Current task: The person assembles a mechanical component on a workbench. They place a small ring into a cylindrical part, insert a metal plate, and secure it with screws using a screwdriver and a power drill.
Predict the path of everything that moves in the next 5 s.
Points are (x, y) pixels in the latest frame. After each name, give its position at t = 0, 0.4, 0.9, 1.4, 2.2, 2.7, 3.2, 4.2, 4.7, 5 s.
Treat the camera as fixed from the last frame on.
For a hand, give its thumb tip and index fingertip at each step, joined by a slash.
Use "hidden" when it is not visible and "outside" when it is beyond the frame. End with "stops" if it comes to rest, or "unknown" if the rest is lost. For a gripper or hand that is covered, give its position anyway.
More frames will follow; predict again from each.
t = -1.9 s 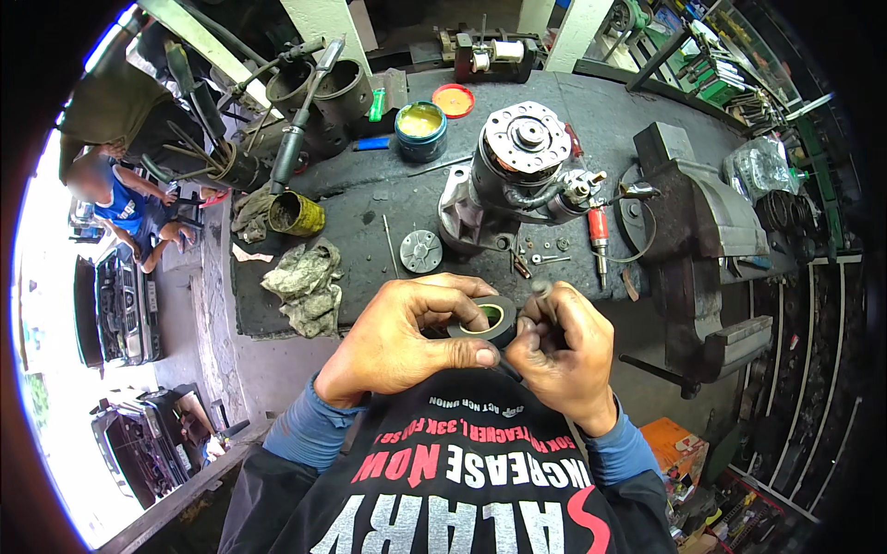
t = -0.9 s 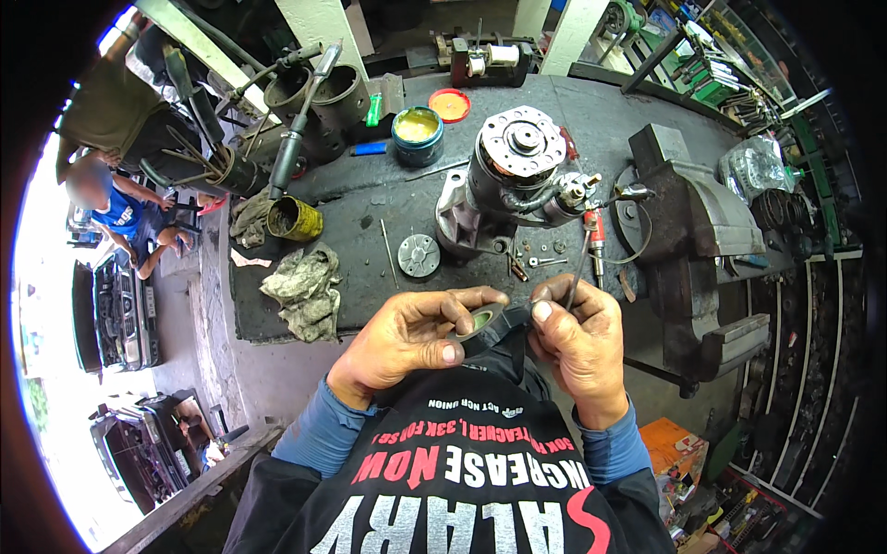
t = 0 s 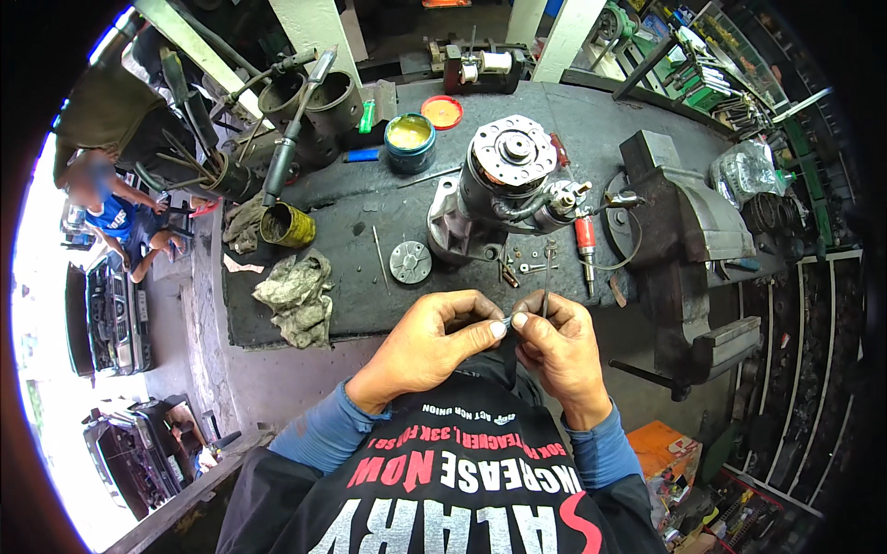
long metal through bolt: (545, 298) (516, 304) (508, 302) (503, 305) (479, 311) (478, 307) (476, 311) (490, 309) (486, 303) (485, 326)
left hand: (501, 329)/(504, 328) (472, 300)/(476, 297) (465, 307)/(470, 302) (468, 309)/(471, 303) (463, 305)/(471, 302) (462, 303)/(475, 297) (463, 296)/(471, 293) (485, 302)/(487, 289) (486, 311)/(486, 299) (482, 300)/(483, 299)
right hand: (514, 315)/(513, 320) (514, 318)/(498, 305) (502, 306)/(496, 295) (497, 313)/(489, 303) (477, 327)/(481, 297) (480, 319)/(478, 291) (484, 321)/(467, 333) (502, 308)/(483, 324) (490, 312)/(491, 317) (488, 317)/(476, 331)

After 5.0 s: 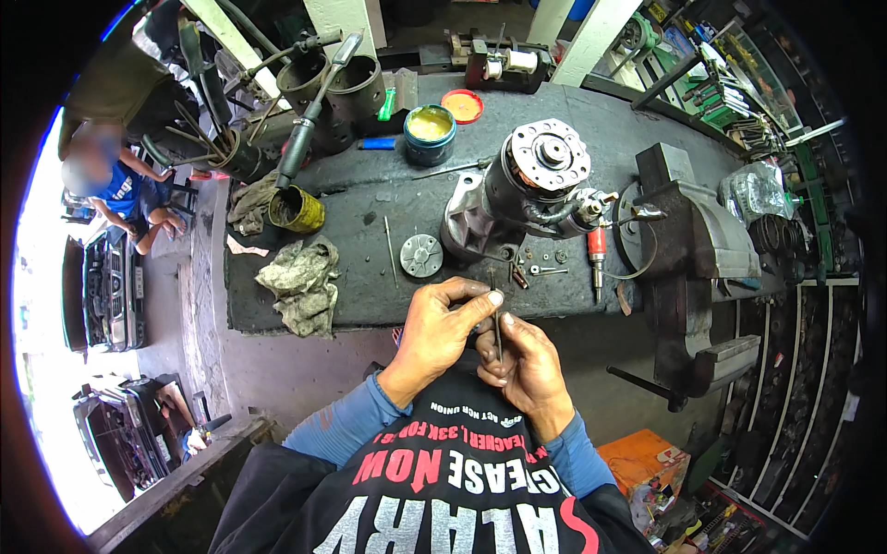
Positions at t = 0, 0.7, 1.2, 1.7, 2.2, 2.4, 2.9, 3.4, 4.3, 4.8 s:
black electrical tape roll: hidden (472, 320) (466, 315) (453, 310) (428, 300) hidden hidden hidden (397, 314) hidden
long metal through bolt: (498, 327) (501, 297) (495, 298) (481, 295) (463, 286) (487, 294) (456, 289) (453, 280) (432, 303) (430, 297)
left hand: (496, 301)/(496, 299) (500, 320)/(492, 299) (485, 315)/(478, 304) (473, 312)/(452, 280) (467, 300)/(457, 299) (486, 309)/(493, 286) (475, 313)/(466, 303) (460, 307)/(454, 291) (438, 326)/(434, 302) (449, 303)/(437, 296)
right hand: (501, 319)/(488, 332) (501, 315)/(504, 315) (515, 313)/(511, 264) (499, 313)/(503, 305) (500, 310)/(496, 294) (513, 313)/(507, 298) (490, 319)/(486, 323) (483, 296)/(485, 288) (461, 314)/(466, 308) (452, 307)/(453, 289)

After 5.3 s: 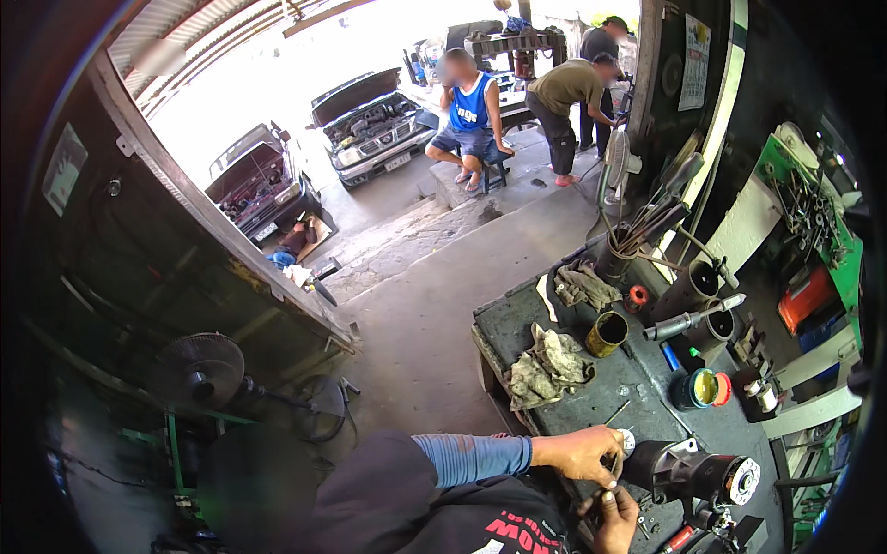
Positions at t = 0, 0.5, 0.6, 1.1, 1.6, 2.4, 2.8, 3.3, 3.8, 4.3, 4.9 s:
long metal through bolt: (615, 471) (614, 479) (618, 493) (610, 515) (620, 543) (609, 549) outside outside (774, 539) (786, 515) (779, 507)
round silver motor end cap: (624, 442) (624, 442) (624, 442) (624, 442) (624, 442) (621, 442) (692, 416) (761, 458) (760, 466) (749, 481) (741, 482)
left hand: (610, 488)/(608, 479) (599, 493)/(606, 483) (608, 497)/(616, 485) (595, 469)/(619, 455) (586, 496)/(618, 478) (597, 452)/(634, 431) (675, 422)/(690, 392) (736, 491)/(757, 403) (725, 496)/(771, 431) (719, 512)/(753, 449) (706, 514)/(746, 450)
right hand: (603, 493)/(596, 493) (615, 489)/(600, 493) (621, 496)/(601, 506) (603, 518)/(592, 528) (609, 538)/(599, 543) outside/(609, 547) outside outside/(764, 553) unknown

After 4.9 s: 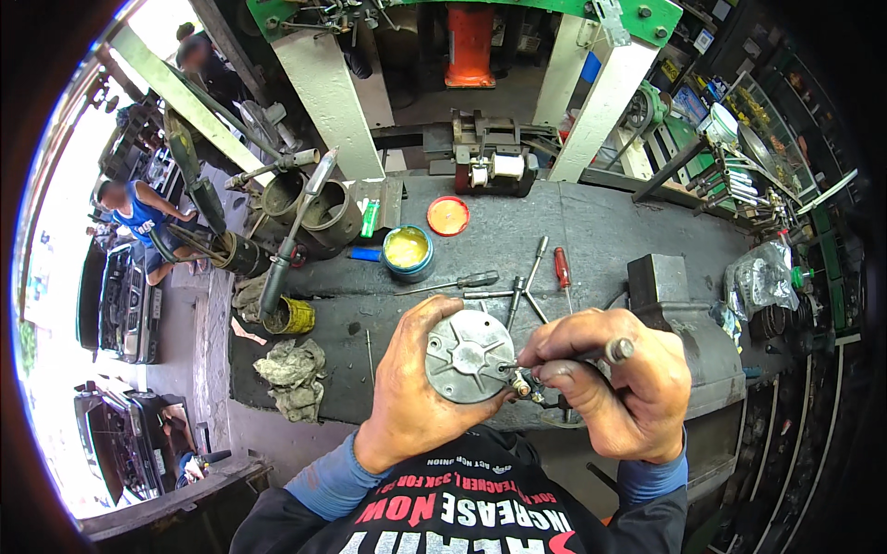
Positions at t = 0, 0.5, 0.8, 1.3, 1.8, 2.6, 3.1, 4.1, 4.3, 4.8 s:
black electrical tape roll: hidden hidden hidden hidden hidden hidden hidden (416, 413) (417, 410) (340, 410)
long metal through bolt: (561, 359) (574, 355) (551, 374) (530, 410) (511, 387) (498, 347) (502, 352) (512, 364) stops
left hand: (499, 392)/(453, 301) (502, 398)/(462, 307) (499, 401)/(466, 309) (495, 400)/(470, 302) (504, 395)/(475, 301) (504, 381)/(474, 292) (509, 383)/(474, 292) (409, 426)/(416, 405) (418, 421)/(423, 405) (326, 399)/(344, 392)
right hand: (536, 373)/(547, 353) (547, 382)/(556, 352) (534, 397)/(534, 367) (509, 421)/(508, 394) (538, 416)/(523, 365) (511, 369)/(538, 354) (502, 369)/(524, 354) (466, 431)/(459, 419) (460, 417)/(447, 402) (390, 372)/(398, 363)

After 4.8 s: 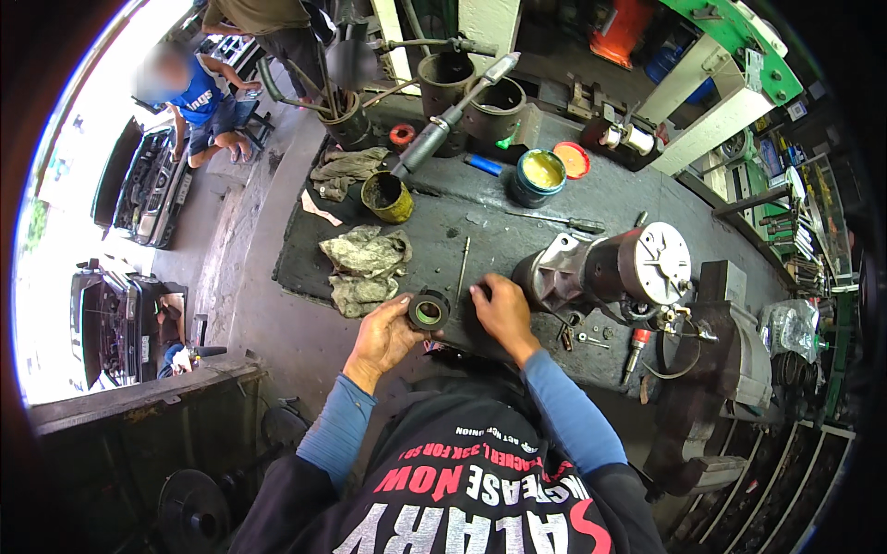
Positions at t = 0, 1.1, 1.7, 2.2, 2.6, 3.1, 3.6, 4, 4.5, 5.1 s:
black electrical tape roll: (428, 312) (453, 324) (490, 354) (475, 341) (482, 344) (484, 347) (496, 304) (508, 296) (490, 293) (492, 353)
long metal through bolt: (463, 269) (526, 341) (535, 350) (521, 352) (526, 359) (536, 360) (519, 373) (522, 367) (526, 357) (532, 341)
left hand: (403, 300)/(425, 296) (470, 333)/(468, 312) (503, 367)/(496, 343) (485, 357)/(485, 325) (491, 363)/(494, 329) (496, 363)/(498, 332) (514, 305)/(500, 299) (526, 296)/(500, 280) (514, 297)/(492, 275) (505, 378)/(496, 317)
right hand: (472, 291)/(481, 284) (530, 346)/(533, 342) (536, 353)/(537, 348) (522, 357)/(523, 351) (526, 363)/(526, 358) (536, 364)/(536, 363) (522, 375)/(524, 366) (504, 377)/(508, 369) (499, 371)/(508, 362) (518, 357)/(512, 336)

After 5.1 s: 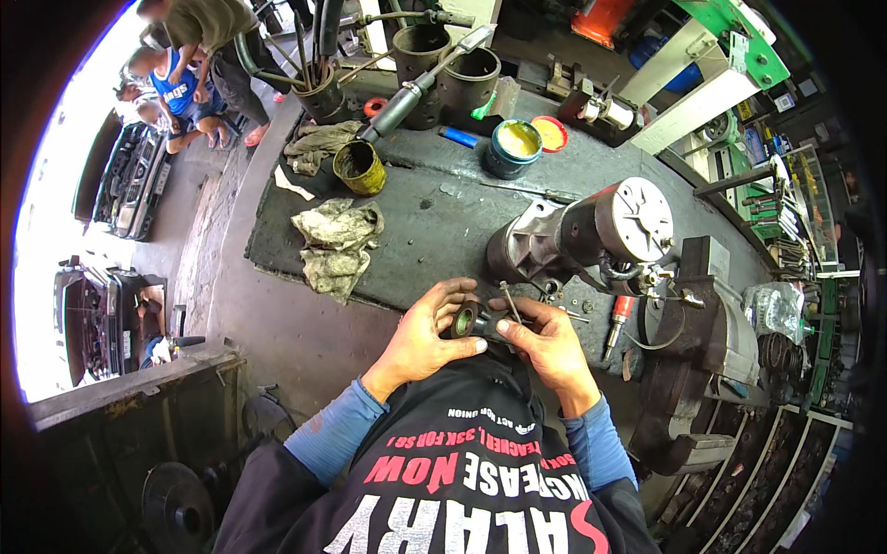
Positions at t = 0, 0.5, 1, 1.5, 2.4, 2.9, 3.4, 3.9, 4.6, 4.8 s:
long metal through bolt: (511, 305) (519, 315) (518, 322) (519, 320) (517, 313) (513, 317) (495, 322) stops
left hand: (484, 348)/(474, 284) (488, 356)/(484, 294) (489, 359)/(485, 298) (486, 364)/(491, 312) (493, 355)/(495, 343) (483, 324)/(488, 324) (484, 320)/(489, 316) (487, 318)/(494, 314) stops
right hand: (497, 324)/(490, 303) (494, 334)/(499, 324) (496, 340)/(499, 326) (496, 339)/(499, 331) (498, 333)/(497, 335) (515, 334)/(505, 316) (498, 339)/(502, 308) (500, 336)/(498, 311) (504, 339)/(503, 312) (504, 337)/(506, 321)

